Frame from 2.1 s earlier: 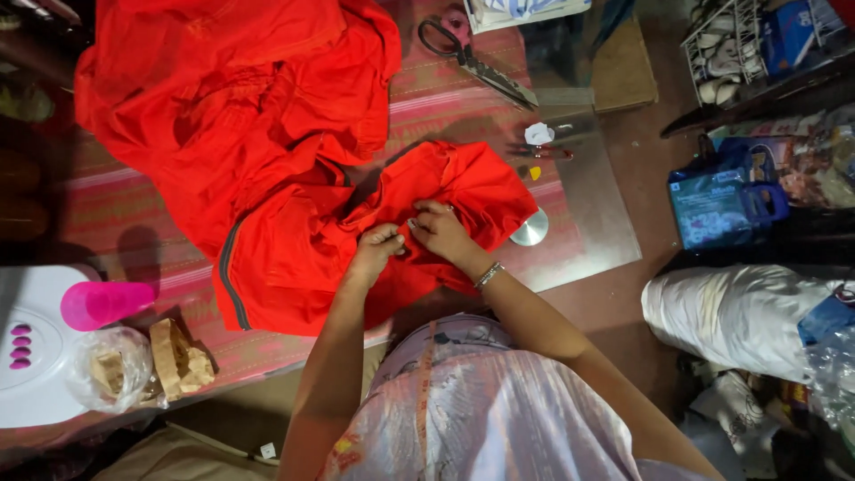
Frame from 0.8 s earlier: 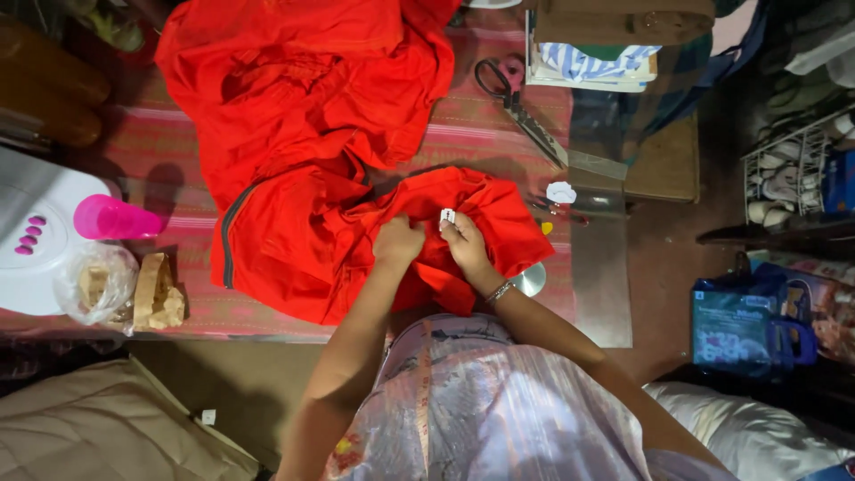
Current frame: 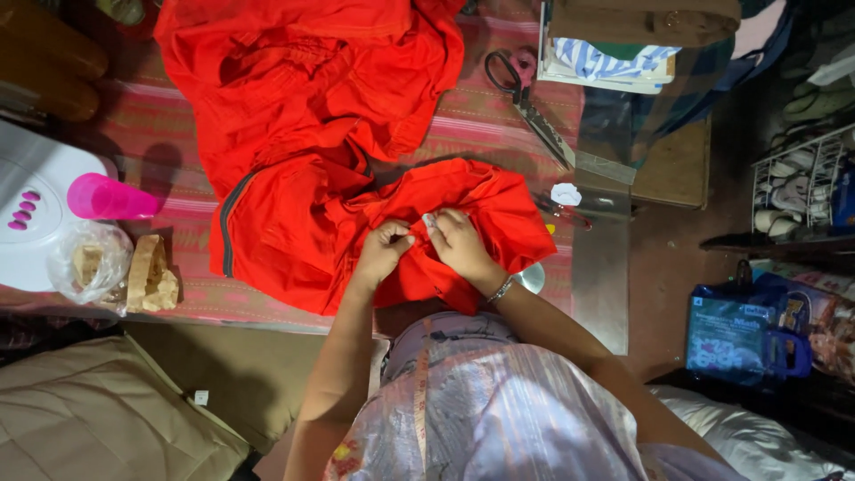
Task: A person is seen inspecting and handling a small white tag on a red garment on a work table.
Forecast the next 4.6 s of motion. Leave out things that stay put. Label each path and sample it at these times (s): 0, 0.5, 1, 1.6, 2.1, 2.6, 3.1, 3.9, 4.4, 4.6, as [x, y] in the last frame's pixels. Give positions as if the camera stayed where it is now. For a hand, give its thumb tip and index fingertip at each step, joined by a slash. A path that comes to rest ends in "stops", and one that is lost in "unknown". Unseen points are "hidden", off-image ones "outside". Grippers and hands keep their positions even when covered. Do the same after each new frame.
small white tag-like blade: [429, 220] [419, 229] [418, 228] [423, 230] [423, 234] [448, 209] [428, 218] [418, 226] stops
left hand: [415, 237]/[412, 232] [417, 242]/[413, 236] [418, 242]/[414, 237] [418, 242]/[413, 238] [415, 239]/[412, 235] [435, 226]/[415, 228] [412, 233]/[413, 238] stops
right hand: [426, 227]/[431, 227] [420, 235]/[425, 234] [419, 234]/[424, 232] [422, 234]/[428, 236] [421, 237]/[424, 236] [441, 215]/[443, 215] [423, 226]/[429, 223] [417, 235]/[423, 231] stops

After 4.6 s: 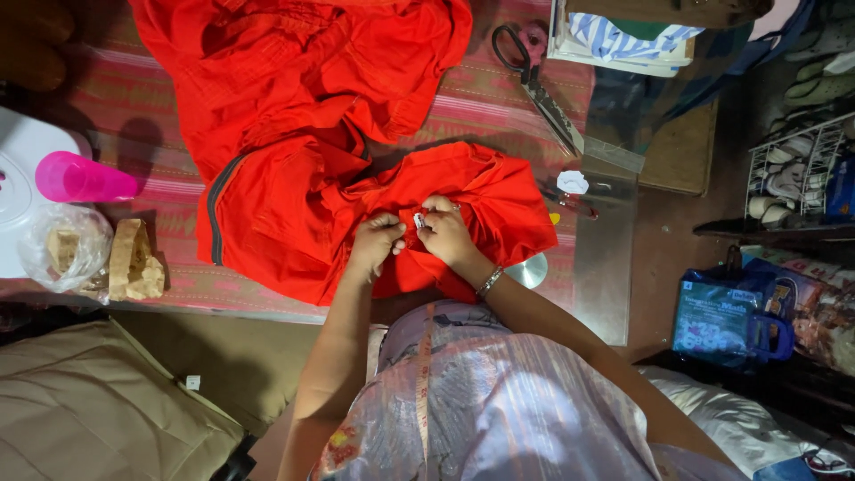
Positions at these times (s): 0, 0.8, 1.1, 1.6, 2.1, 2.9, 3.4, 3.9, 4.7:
small white tag-like blade: [419, 220] [430, 228] [435, 231] [435, 216] [429, 203] [418, 213] [415, 217] [415, 218] [415, 225]
left hand: [406, 226]/[405, 225] [405, 226]/[403, 217] [415, 213]/[402, 207] [405, 218]/[407, 213] [409, 220]/[408, 216] [411, 229]/[408, 224] stops
right hand: [417, 229]/[422, 225] [443, 235]/[445, 230] [443, 240]/[441, 231] [435, 218]/[440, 207] [424, 208]/[425, 205] [414, 217]/[421, 213] [414, 223]/[418, 213] [413, 224]/[417, 216] [412, 227]/[413, 223]

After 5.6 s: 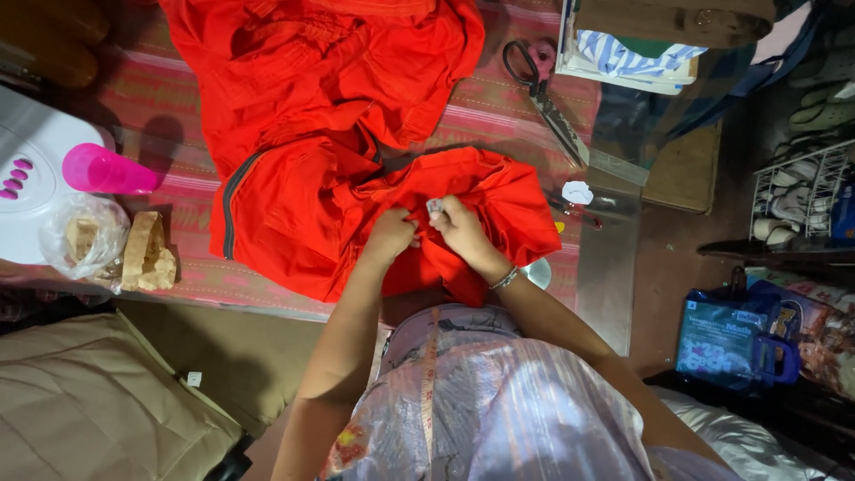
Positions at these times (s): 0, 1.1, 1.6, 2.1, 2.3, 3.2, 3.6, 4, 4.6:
small white tag-like blade: [434, 206] [426, 223] [425, 226] [424, 227] [425, 230] [433, 205] [462, 192] [474, 188] [442, 199]
left hand: [419, 220]/[423, 222] [414, 232]/[418, 227] [412, 233]/[417, 228] [409, 238]/[414, 233] [410, 239]/[415, 233] [421, 226]/[420, 225] [442, 217]/[440, 210] [442, 212]/[439, 207] [430, 208]/[428, 207]
right hand: [428, 213]/[433, 211] [426, 230]/[430, 224] [423, 232]/[430, 228] [422, 235]/[429, 231] [423, 237]/[430, 234] [431, 213]/[436, 215] [460, 197]/[465, 194] [467, 193]/[470, 190] [439, 205]/[446, 202]

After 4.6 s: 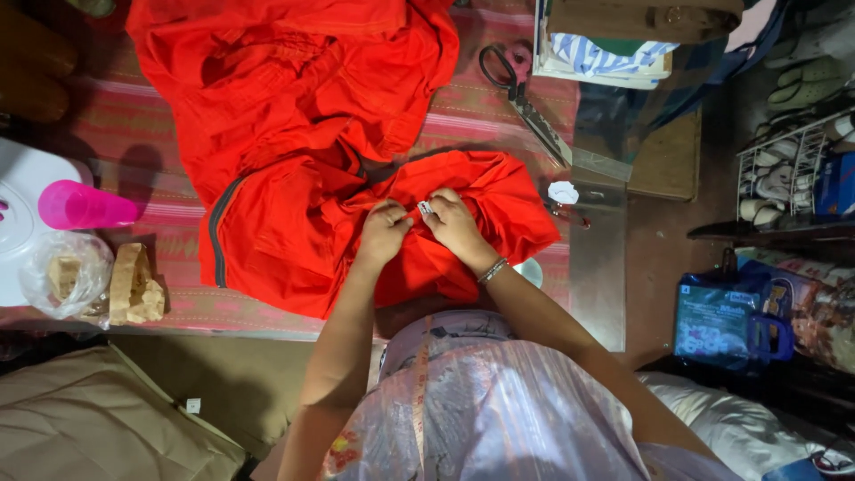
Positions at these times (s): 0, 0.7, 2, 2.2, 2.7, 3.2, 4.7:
small white tag-like blade: [425, 208] [420, 213] [433, 200] [440, 192] [425, 208] stops
left hand: [414, 219]/[412, 218] [412, 222]/[412, 221] [409, 211]/[408, 213] [425, 211]/[421, 198] [418, 221]/[417, 212] [420, 227]/[413, 223] [426, 289]/[425, 252]
right hand: [422, 215]/[430, 211] [419, 219]/[423, 216] [425, 209]/[432, 210] [431, 197]/[431, 192] [418, 214]/[423, 211] [420, 221]/[426, 217] [425, 220]/[424, 216]

